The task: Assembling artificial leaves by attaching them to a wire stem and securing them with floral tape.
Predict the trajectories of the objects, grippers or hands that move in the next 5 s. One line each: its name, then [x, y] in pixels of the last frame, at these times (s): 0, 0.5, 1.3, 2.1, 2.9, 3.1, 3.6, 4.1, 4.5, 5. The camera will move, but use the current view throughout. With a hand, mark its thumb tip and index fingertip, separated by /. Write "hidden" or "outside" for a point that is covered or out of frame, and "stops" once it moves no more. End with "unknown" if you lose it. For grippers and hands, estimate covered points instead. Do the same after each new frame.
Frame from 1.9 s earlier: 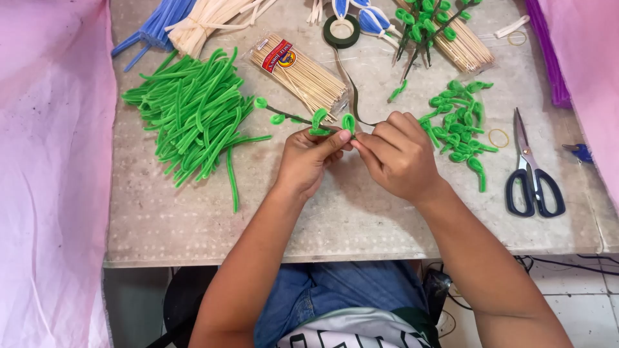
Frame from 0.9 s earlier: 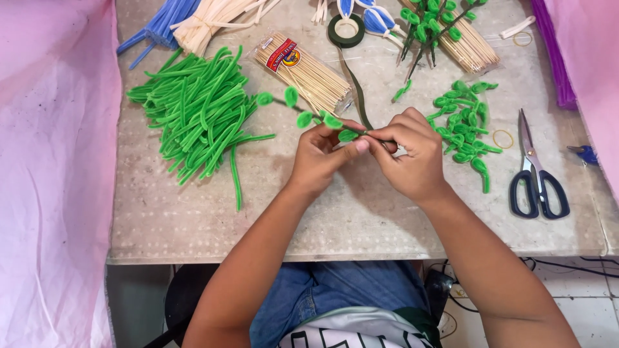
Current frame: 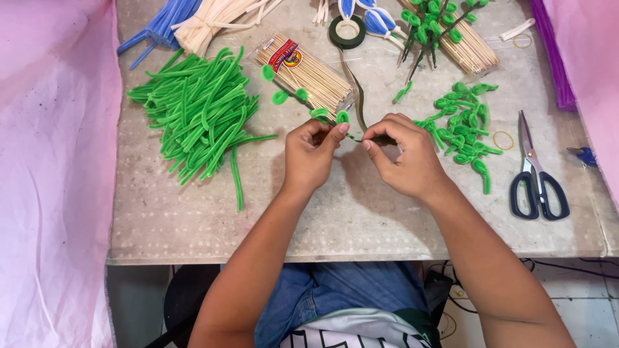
stem with green pipe-cleaner leaves: [317, 111] [323, 110] [336, 83] [370, 92] [380, 90] [372, 88] [379, 83] [392, 83] [385, 84] [378, 83]
left hand: [345, 125]/[340, 132] [351, 132]/[350, 138] [380, 148]/[371, 142] [375, 160]/[377, 156] [365, 148]/[379, 160] [369, 145]/[376, 151] [364, 140]/[370, 143] [361, 134]/[364, 132] [361, 139]/[369, 138] [367, 142]/[377, 143]
right hand: [365, 140]/[364, 139] [368, 144]/[363, 152] [363, 132]/[361, 134] [369, 143]/[370, 144] [372, 135]/[370, 138] [370, 132]/[370, 135] [367, 127]/[367, 126] [369, 124]/[368, 127] [372, 124]/[370, 123] [370, 128]/[365, 131]

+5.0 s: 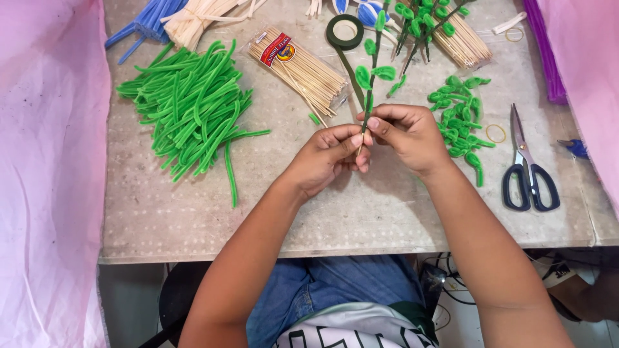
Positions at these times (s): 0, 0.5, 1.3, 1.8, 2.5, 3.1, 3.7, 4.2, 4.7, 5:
stem with green pipe-cleaner leaves: [372, 77] [393, 72] [354, 82] [327, 91] [327, 95] [322, 84] [313, 100] [314, 98] [328, 80] [341, 73]
dark green floral tape roll: [344, 32] [346, 34] [347, 38] [348, 36] [349, 40] [348, 42] [349, 41] [350, 42] [353, 43] [355, 43]
left hand: [362, 137]/[373, 138] [368, 138]/[369, 135] [369, 138]/[361, 125] [360, 127]/[359, 122] [370, 131]/[364, 125] [360, 126]/[366, 123] [366, 132]/[360, 119] [359, 128]/[358, 120] [362, 126]/[365, 120] [361, 122]/[361, 115]
right hand: [365, 122]/[361, 126] [372, 121]/[374, 121] [358, 137]/[369, 130] [361, 137]/[366, 135] [361, 134]/[366, 135] [365, 136]/[367, 140] [362, 139]/[375, 133] [375, 132]/[367, 134] [368, 146]/[369, 156] [362, 141]/[361, 142]

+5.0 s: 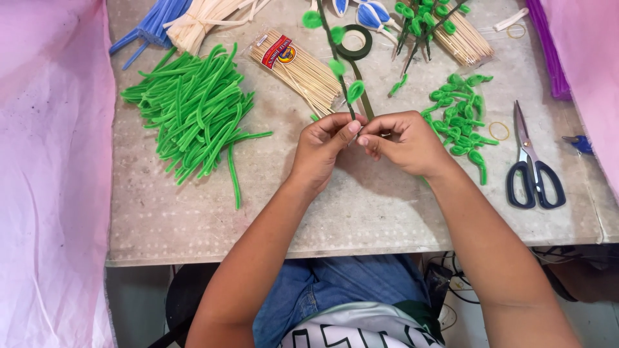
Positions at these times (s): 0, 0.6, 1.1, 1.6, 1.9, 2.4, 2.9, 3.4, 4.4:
stem with green pipe-cleaner leaves: [339, 72] [307, 69] [310, 68] [313, 62] [301, 86] [330, 73] [355, 64] [338, 54] [305, 69]
left hand: [360, 121]/[361, 114] [352, 119]/[354, 120] [352, 116]/[355, 117] [360, 122]/[356, 118] [359, 121]/[357, 118] [356, 127]/[361, 122] [353, 128]/[362, 130] [338, 114]/[350, 112] [356, 119]/[347, 118]
right hand: [362, 139]/[361, 141] [360, 131]/[358, 141] [360, 131]/[358, 137] [360, 136]/[361, 130] [357, 136]/[363, 128] [357, 138]/[362, 136] [356, 144]/[362, 145] [354, 147]/[360, 142] [349, 131]/[352, 136]

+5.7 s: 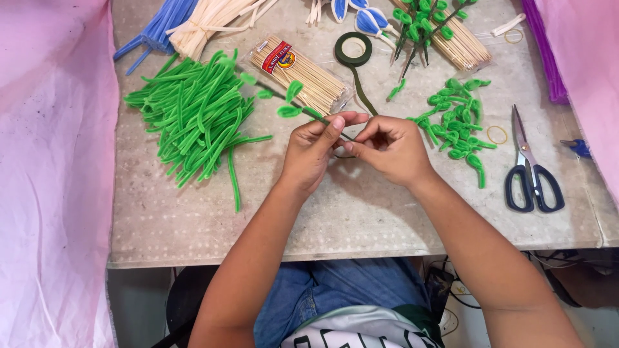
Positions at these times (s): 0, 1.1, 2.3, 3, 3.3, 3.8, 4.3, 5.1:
stem with green pipe-cleaner leaves: [293, 103] [468, 28] hidden [466, 173] [415, 134] [407, 141] [416, 139] [470, 37]
left hand: [347, 120]/[357, 113] [374, 158]/[347, 102] [362, 144]/[357, 122] [360, 145]/[358, 128] [360, 143]/[358, 111] [357, 131]/[359, 134] [355, 133]/[354, 131] [351, 131]/[350, 134]
right hand: [348, 148]/[356, 144] [416, 70]/[471, 36] [468, 101]/[464, 98] [412, 129]/[407, 84] [395, 119]/[386, 106] [382, 124]/[373, 115] [390, 115]/[386, 115] [446, 87]/[443, 55]

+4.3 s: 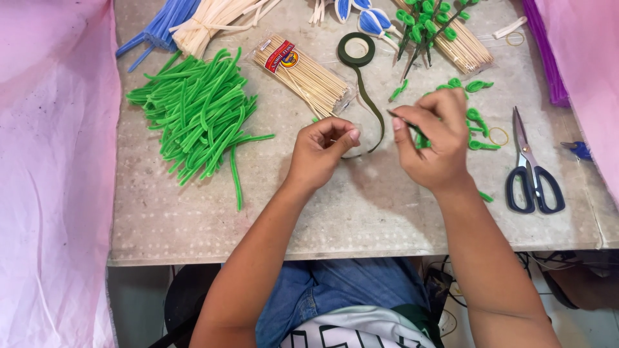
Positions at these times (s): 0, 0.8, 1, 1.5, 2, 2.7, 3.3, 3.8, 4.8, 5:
stem with green pipe-cleaner leaves: [424, 138] [476, 39] [447, 34] stops
left hand: [360, 133]/[358, 130] [356, 130]/[354, 134] [355, 130]/[354, 135] [364, 132]/[366, 126] [368, 140]/[367, 143] [345, 124]/[354, 121] [336, 120]/[335, 113] [119, 118]/[111, 119] [324, 107]/[332, 99] [315, 115]/[324, 109]
right hand: [396, 115]/[392, 114] [450, 88]/[447, 56] [445, 88]/[444, 47] [356, 149]/[351, 120] [380, 124]/[377, 120] [396, 131]/[397, 109] [380, 131]/[380, 126] [356, 145]/[351, 142] [373, 123]/[375, 121] [362, 133]/[365, 132]

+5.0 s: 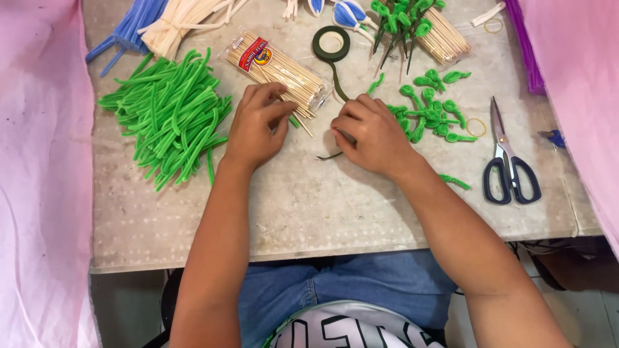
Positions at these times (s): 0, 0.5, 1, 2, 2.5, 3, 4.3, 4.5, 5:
pack of bamboo skewers with red label: [277, 72] [280, 68] [277, 60] [272, 55] stops
left hand: [286, 115]/[296, 108] [303, 110]/[306, 104] [298, 109]/[303, 90] [300, 107]/[304, 83] stops
right hand: [334, 131]/[337, 131] [326, 129]/[327, 118] [351, 121]/[357, 119] [333, 125]/[340, 122] [335, 124]/[342, 120] [336, 124]/[340, 119] [340, 131]/[341, 127] [341, 130]/[343, 127] [344, 132]/[346, 131]

